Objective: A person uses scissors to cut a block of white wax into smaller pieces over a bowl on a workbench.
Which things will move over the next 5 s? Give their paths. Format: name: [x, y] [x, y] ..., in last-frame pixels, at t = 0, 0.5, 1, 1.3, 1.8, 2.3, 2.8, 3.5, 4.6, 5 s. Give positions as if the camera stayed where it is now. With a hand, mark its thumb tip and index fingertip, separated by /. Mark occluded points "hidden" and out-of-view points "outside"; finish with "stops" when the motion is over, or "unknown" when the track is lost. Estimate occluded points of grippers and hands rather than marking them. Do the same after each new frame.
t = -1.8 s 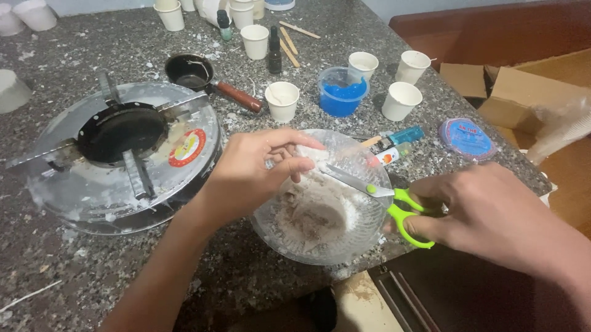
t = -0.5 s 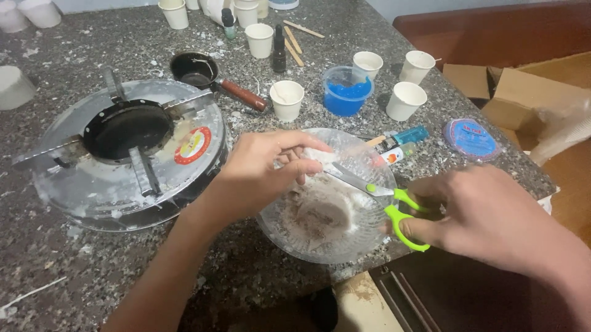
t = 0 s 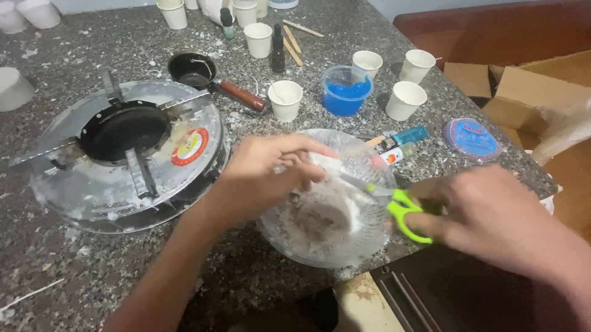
green-handled scissors: [380, 192] [390, 202] [393, 193] [385, 195] [389, 192] [397, 191] [385, 193] [379, 205] [383, 186] [384, 186]
white wax chunk: [324, 163] [315, 154] [320, 155] [318, 155] [320, 156] [316, 151] [320, 156] [316, 151] stops
left hand: [316, 172]/[333, 160] [311, 157]/[326, 150] [319, 162]/[330, 155] [318, 159]/[329, 157] [319, 165]/[331, 158] [316, 159]/[328, 148] [316, 164]/[333, 154] [312, 156]/[328, 147] [309, 138]/[318, 141] [307, 132]/[323, 144]
right hand: [401, 223]/[400, 210] [420, 236]/[462, 238] [401, 234]/[452, 238] [396, 233]/[444, 242] [404, 227]/[413, 224] [406, 233]/[429, 242] [393, 236]/[448, 239] [406, 240]/[413, 241] [403, 222]/[411, 224] [401, 224]/[448, 225]

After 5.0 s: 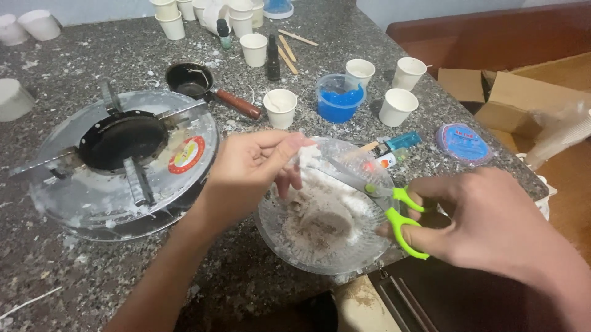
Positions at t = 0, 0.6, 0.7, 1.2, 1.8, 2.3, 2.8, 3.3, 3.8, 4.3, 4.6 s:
white wax chunk: [308, 155] [317, 156] [317, 156] [308, 155] [309, 165] [313, 165] [317, 160] [315, 166] [320, 167] stops
left hand: [301, 141]/[317, 151] [309, 152]/[342, 151] [309, 156]/[342, 149] [329, 181]/[338, 150] [330, 180]/[328, 186] [333, 178]/[313, 187] [329, 166]/[313, 185] [333, 174]/[328, 174] [334, 176]/[336, 172] [336, 172]/[320, 187] [338, 177]/[329, 183]
right hand: [395, 229]/[440, 230] [397, 224]/[407, 232] [394, 226]/[395, 227] [381, 242]/[434, 240] [379, 240]/[443, 237] [386, 238]/[389, 234] [390, 228]/[410, 234] [376, 239]/[438, 242] [394, 232]/[438, 236] [389, 229]/[430, 244] [397, 227]/[438, 241]

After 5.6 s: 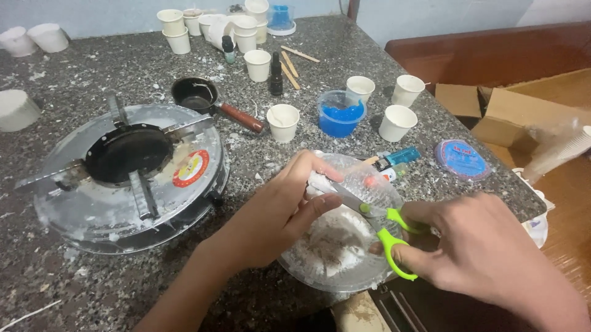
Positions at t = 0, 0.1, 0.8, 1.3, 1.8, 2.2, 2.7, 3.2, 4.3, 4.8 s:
left hand: [339, 199]/[337, 187] [339, 198]/[337, 186] [334, 183]/[323, 191] [342, 195]/[334, 172] [339, 197]/[334, 184] [339, 196]/[328, 185] [333, 187]/[329, 184] [342, 195]/[333, 170] [338, 197]/[332, 181] [337, 194]/[328, 187]

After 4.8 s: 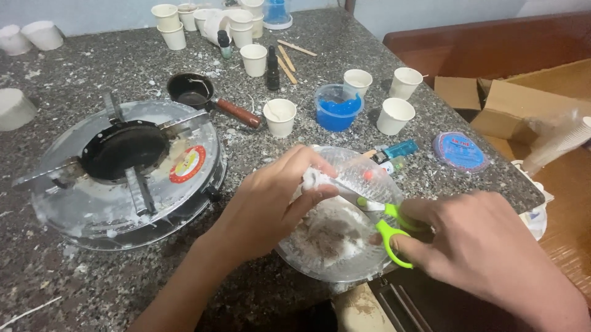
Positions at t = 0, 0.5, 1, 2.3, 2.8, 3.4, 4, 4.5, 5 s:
green-handled scissors: [370, 207] [378, 201] [370, 205] [367, 208] [383, 202] [373, 210] [369, 209] [365, 206] [358, 203]
white wax chunk: [315, 179] [316, 176] [313, 174] [317, 176] [313, 174] [316, 182] [316, 182] [314, 177] [311, 163]
left hand: [334, 187]/[325, 181] [340, 192]/[334, 170] [339, 192]/[332, 152] [339, 193]/[326, 176] [342, 195]/[321, 170] [340, 203]/[327, 181] [342, 197]/[323, 186] [341, 192]/[320, 175] [334, 183]/[314, 161]
right hand: [395, 237]/[425, 239] [381, 237]/[443, 245] [388, 238]/[427, 242] [390, 239]/[428, 242] [388, 240]/[454, 237] [380, 249]/[439, 247] [385, 242]/[430, 249] [375, 239]/[422, 251] [349, 241]/[393, 267]

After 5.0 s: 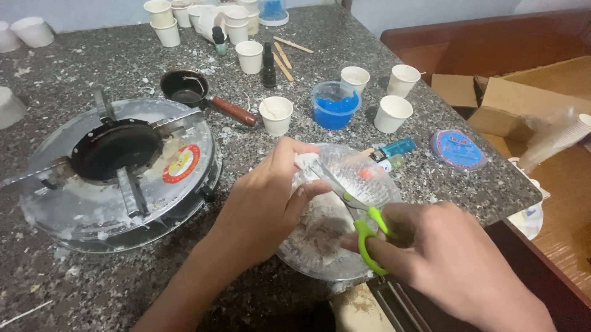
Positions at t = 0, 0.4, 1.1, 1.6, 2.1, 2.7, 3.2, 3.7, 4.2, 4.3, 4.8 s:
green-handled scissors: [355, 203] [357, 202] [372, 199] [364, 207] [386, 203] [381, 202] [379, 201] [386, 205] [377, 204] [383, 204] [398, 204]
white wax chunk: [307, 163] [302, 157] [312, 167] [312, 172] [316, 171] [316, 171] [318, 179] [319, 174] [324, 184] [324, 180] [322, 173]
left hand: [330, 184]/[310, 160] [303, 158]/[308, 153] [312, 175]/[326, 143] [316, 178]/[328, 167] [322, 183]/[327, 159] [318, 176]/[314, 171] [315, 187]/[319, 179] [316, 177]/[318, 179] [318, 190]/[326, 182] [315, 191]/[322, 179] [320, 181]/[321, 168]
right hand: [345, 242]/[390, 268] [371, 239]/[368, 247] [383, 231]/[422, 242] [386, 241]/[421, 248] [407, 238]/[443, 242] [393, 236]/[448, 241] [396, 236]/[428, 242] [394, 245]/[451, 244] [401, 238]/[436, 246] [401, 237]/[413, 233] [402, 247]/[467, 248]

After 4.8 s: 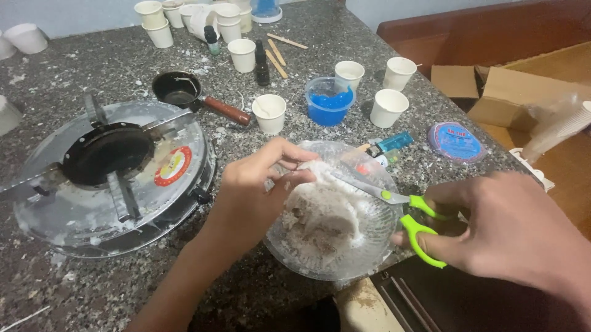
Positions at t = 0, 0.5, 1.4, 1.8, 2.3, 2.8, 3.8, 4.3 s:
green-handled scissors: [394, 198] [389, 204] [381, 204] [391, 200] [380, 208] [391, 201] [382, 198] [376, 198]
left hand: [313, 177]/[313, 163] [317, 181]/[315, 173] [309, 180]/[306, 177] [316, 181]/[312, 172] [310, 183]/[311, 173] [307, 173]/[309, 165] [299, 168]/[308, 158] [306, 172]/[320, 153]
right hand: [400, 241]/[466, 241] [399, 246]/[437, 246] [398, 241]/[436, 244] [396, 241]/[439, 244] [391, 247]/[428, 250] [406, 240]/[414, 242] [394, 234]/[406, 227] [391, 232]/[446, 236]

